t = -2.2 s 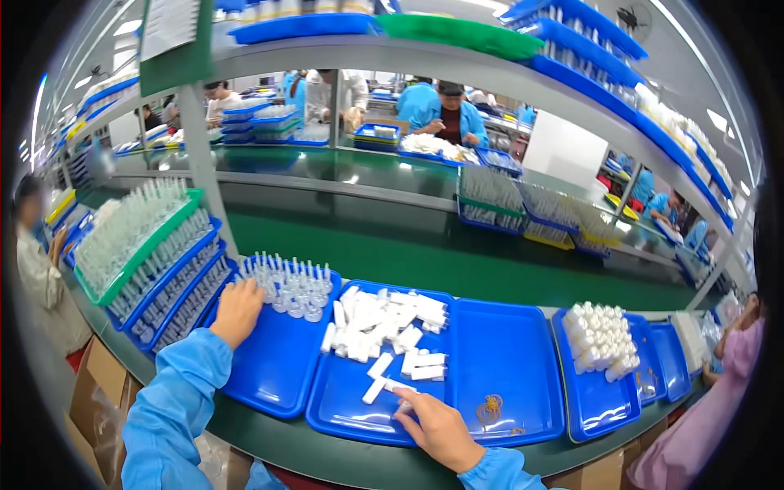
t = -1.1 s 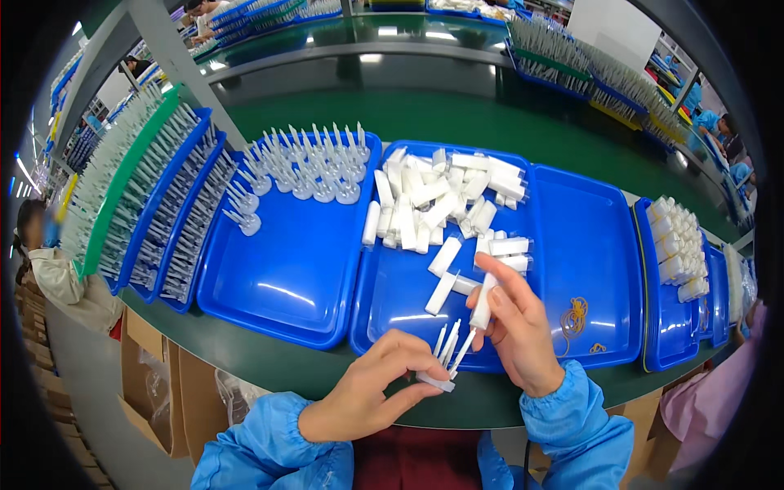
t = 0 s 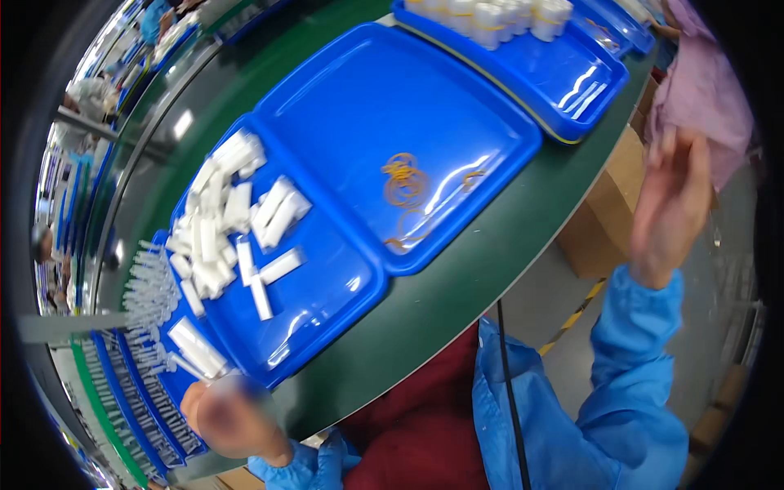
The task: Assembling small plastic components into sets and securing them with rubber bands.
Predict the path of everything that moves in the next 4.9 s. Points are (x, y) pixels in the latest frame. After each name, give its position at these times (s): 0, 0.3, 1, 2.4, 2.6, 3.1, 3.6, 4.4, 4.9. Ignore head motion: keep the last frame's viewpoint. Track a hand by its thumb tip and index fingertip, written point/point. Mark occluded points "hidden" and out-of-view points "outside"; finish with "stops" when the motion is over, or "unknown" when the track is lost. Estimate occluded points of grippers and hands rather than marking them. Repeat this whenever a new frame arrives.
clear plastic base with prongs: (211, 372) (189, 381) (228, 391) (291, 375) (298, 374) (301, 368) (262, 379) (298, 382) (309, 383)
white plastic tube: (196, 345) (171, 352) (209, 362) (288, 354) (299, 356) (299, 351) (243, 364) (275, 360) (284, 364)
white plastic tube: (281, 266) (281, 266) (281, 266) (277, 295) (288, 304) (284, 359) (240, 369) (276, 366) (293, 378)
white plastic tube: (261, 298) (261, 298) (261, 298) (261, 298) (261, 298) (261, 298) (260, 307) (271, 294) (289, 332)
left hand: (227, 384)/(211, 389) (196, 390)/(179, 388) (240, 401)/(221, 403) (310, 401)/(303, 389) (320, 400)/(311, 395) (324, 392)/(310, 388) (288, 383)/(263, 390) (309, 398)/(302, 392) (313, 405)/(313, 398)
right hand: (701, 146)/(678, 127) (507, 244)/(497, 245) (478, 259)/(471, 261) (275, 257)/(271, 256) (275, 262)/(271, 259) (288, 325)/(269, 308) (274, 297)/(244, 296) (259, 297)/(248, 258) (284, 338)/(254, 298)

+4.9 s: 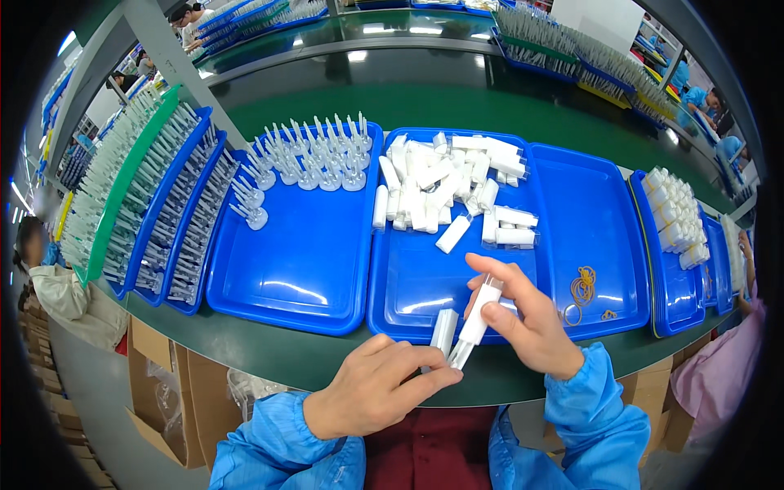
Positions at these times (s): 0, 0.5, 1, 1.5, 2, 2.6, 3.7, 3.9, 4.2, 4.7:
clear plastic base with prongs: (454, 361) (418, 341) (415, 345) (444, 371) (450, 370) hidden hidden hidden hidden hidden
white plastic tube: (443, 331) (396, 311) (400, 314) (437, 334) (444, 328) hidden hidden hidden hidden hidden
white plastic tube: (463, 349) (418, 314) (412, 318) (450, 344) (459, 324) hidden hidden hidden hidden hidden
white plastic tube: (480, 311) (432, 313) (425, 321) (464, 351) hidden hidden hidden hidden hidden hidden
white plastic tube: (453, 234) (453, 234) (465, 250) (477, 301) (473, 343) hidden hidden hidden hidden hidden
orange rubber band: hidden hidden hidden hidden hidden hidden (523, 357) (477, 365) (475, 331) (486, 365)
left hand: (426, 381)/(453, 376) (416, 359)/(420, 346) (407, 363)/(427, 353) (422, 394)/(455, 378) (453, 414)/(388, 296) (498, 388)/(498, 351) (507, 383)/(497, 372) (492, 398)/(493, 366) (440, 289)/(423, 286) (498, 352)/(474, 262)
right hand: (483, 313)/(472, 263) (462, 262)/(452, 229) (479, 264)/(475, 235) (476, 293)/(475, 262) (454, 358)/(469, 300) (456, 411)/(462, 356) (537, 351)/(573, 273) (464, 406)/(470, 323) (604, 363)/(566, 354) (464, 402)/(480, 326)

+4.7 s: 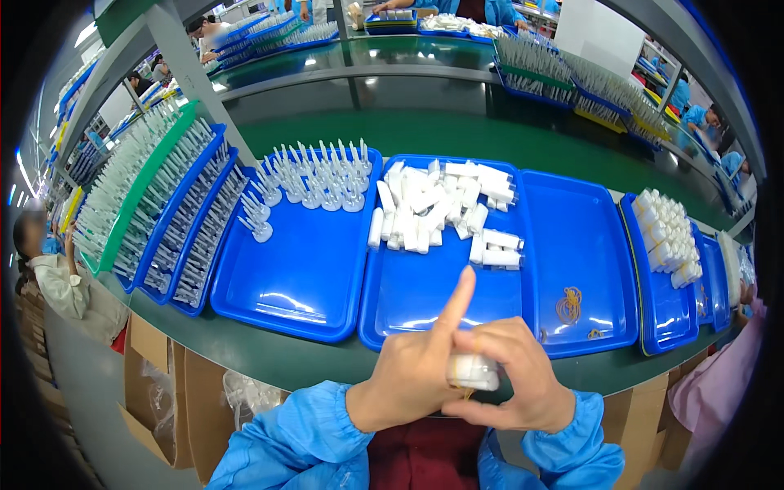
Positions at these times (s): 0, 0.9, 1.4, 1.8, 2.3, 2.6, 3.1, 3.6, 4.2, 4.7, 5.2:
clear plastic base with prongs: hidden (418, 355) (617, 270) (667, 282) hidden hidden hidden hidden hidden hidden hidden
orange rubber band: (467, 374) (599, 308) (640, 278) hidden hidden hidden hidden hidden hidden hidden hidden
clear plastic base with prongs: (260, 229) (260, 229) (260, 229) (260, 229) (260, 229) (260, 229) (263, 234) (308, 280) (378, 323) (399, 321) (387, 329)
white plastic tube: hidden hidden hidden hidden hidden (480, 324) (421, 296) (421, 296) (421, 296) (421, 296) (419, 303)
left hand: (481, 364)/(457, 278) (395, 269)/(468, 284) (348, 294)/(379, 272) (372, 303)/(384, 286) (364, 334)/(367, 304) (278, 259)/(274, 251) (262, 244)/(266, 233) (299, 298)/(302, 279) (366, 345)/(371, 331) (389, 343)/(396, 330) (388, 346)/(394, 329)
right hand: (446, 409)/(459, 335) (433, 379)/(433, 351) (636, 278)/(656, 257) (674, 275)/(691, 263) (505, 275)/(500, 252) (471, 329)/(470, 313) (500, 320)/(499, 298) (551, 259)/(554, 258) (551, 230)/(548, 222) (575, 196)/(572, 186) (441, 304)/(425, 282)

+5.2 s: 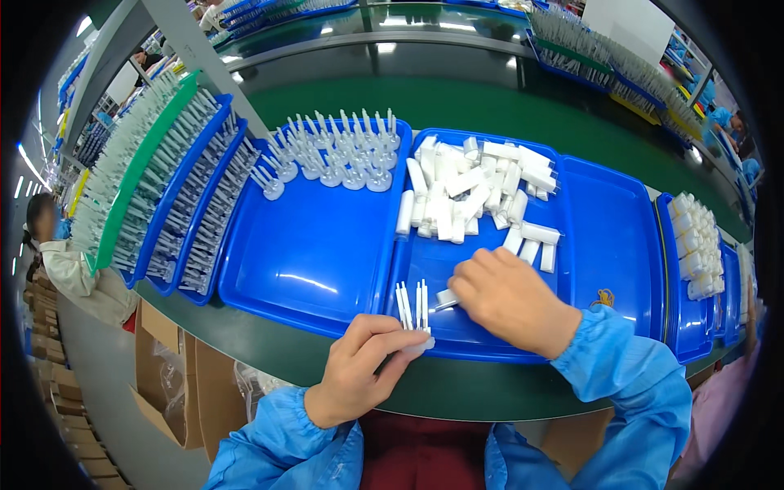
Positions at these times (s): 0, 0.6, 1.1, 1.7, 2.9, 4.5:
clear plastic base with prongs: (416, 336) (452, 371) (436, 351) (457, 364) (452, 345) (457, 304)
white plastic tube: (447, 298) (489, 306) (451, 323) (480, 344) (455, 316) (442, 287)
white plastic tube: (540, 233) (540, 233) (540, 233) (515, 299) (468, 321) (454, 291)
white plastic tube: (548, 257) (548, 257) (548, 257) (548, 257) (537, 317) (464, 293)
left hand: (414, 347)/(424, 333) (442, 394)/(462, 387) (432, 363)/(440, 356) (449, 384)/(469, 378) (443, 358)/(455, 355) (462, 339)/(471, 325)
right hand: (471, 299)/(455, 275) (487, 304)/(491, 265) (500, 303)/(506, 262) (536, 272)/(518, 285) (533, 322)/(551, 294) (522, 262)/(537, 248)

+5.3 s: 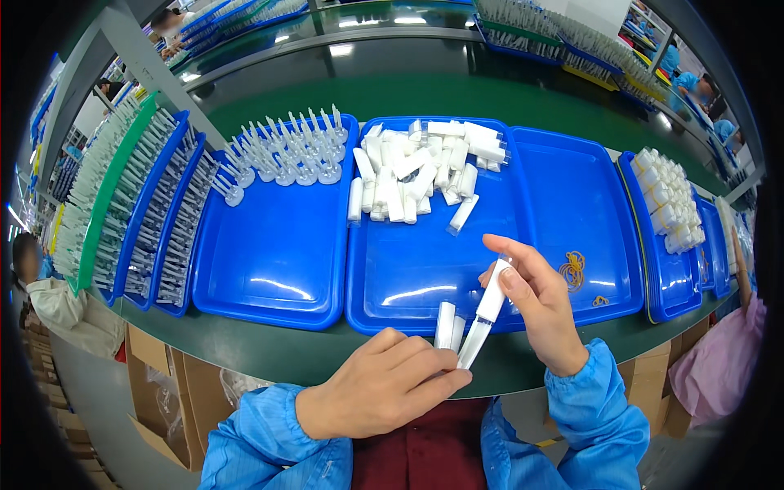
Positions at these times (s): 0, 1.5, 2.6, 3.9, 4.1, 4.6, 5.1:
clear plastic base with prongs: hidden hidden hidden hidden hidden (465, 337) (621, 252)
orange rubber band: hidden (569, 278) (467, 344) (503, 320) (485, 334) (508, 332) (649, 266)
left hand: (433, 390)/(463, 372) (452, 346)/(435, 338) (486, 361)/(479, 336) (505, 329)/(431, 212) (487, 318)/(482, 221) (458, 351)/(466, 309) (399, 325)/(391, 267)
right hand: (501, 272)/(487, 241) (562, 286)/(567, 271) (468, 372)/(470, 290) (524, 361)/(488, 235) (468, 356)/(490, 283) (501, 353)/(518, 294) (635, 274)/(662, 246)

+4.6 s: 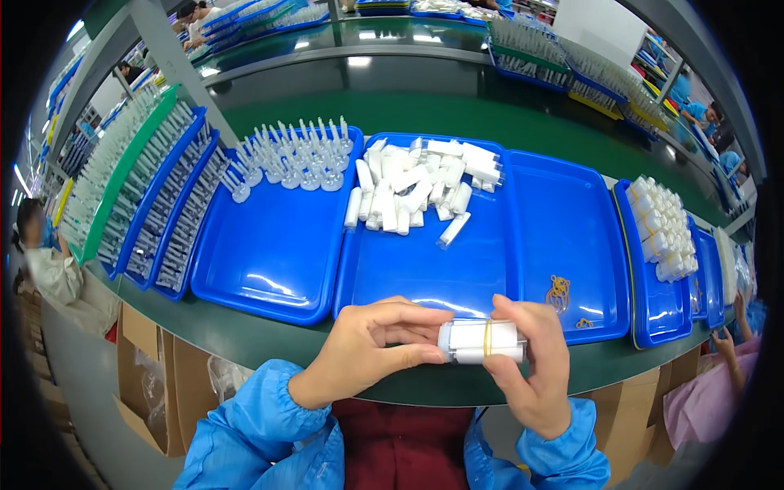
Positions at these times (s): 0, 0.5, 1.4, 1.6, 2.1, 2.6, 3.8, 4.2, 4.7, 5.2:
clear plastic base with prongs: (446, 342) (606, 273) hidden hidden hidden hidden hidden hidden hidden hidden
orange rubber band: (488, 341) (634, 288) hidden hidden hidden hidden hidden hidden hidden hidden
clear plastic base with prongs: (239, 191) (239, 191) (239, 191) (239, 191) (250, 193) (419, 361) (410, 339) (382, 330) (375, 326) (353, 316)
white plastic tube: (453, 229) (453, 229) (453, 229) (453, 229) (467, 269) (460, 293) (410, 304) (385, 295) (389, 300) (363, 295)
left hand: (438, 354)/(449, 316) (383, 323)/(382, 270) (305, 248)/(309, 231) (311, 244)/(313, 236) (255, 215)/(259, 205) (412, 379)/(426, 362) (384, 339)/(395, 333) (369, 335)/(371, 325) (370, 336)/(372, 332) (349, 333)/(349, 325)
right hand: (480, 360)/(500, 305) (619, 295)/(648, 269) (504, 239)/(492, 226) (462, 255)/(452, 243) (461, 275)/(463, 235) (469, 272)/(456, 252) (536, 354)/(537, 334) (568, 355)/(564, 338) (559, 265)/(557, 251) (463, 221)/(462, 206)

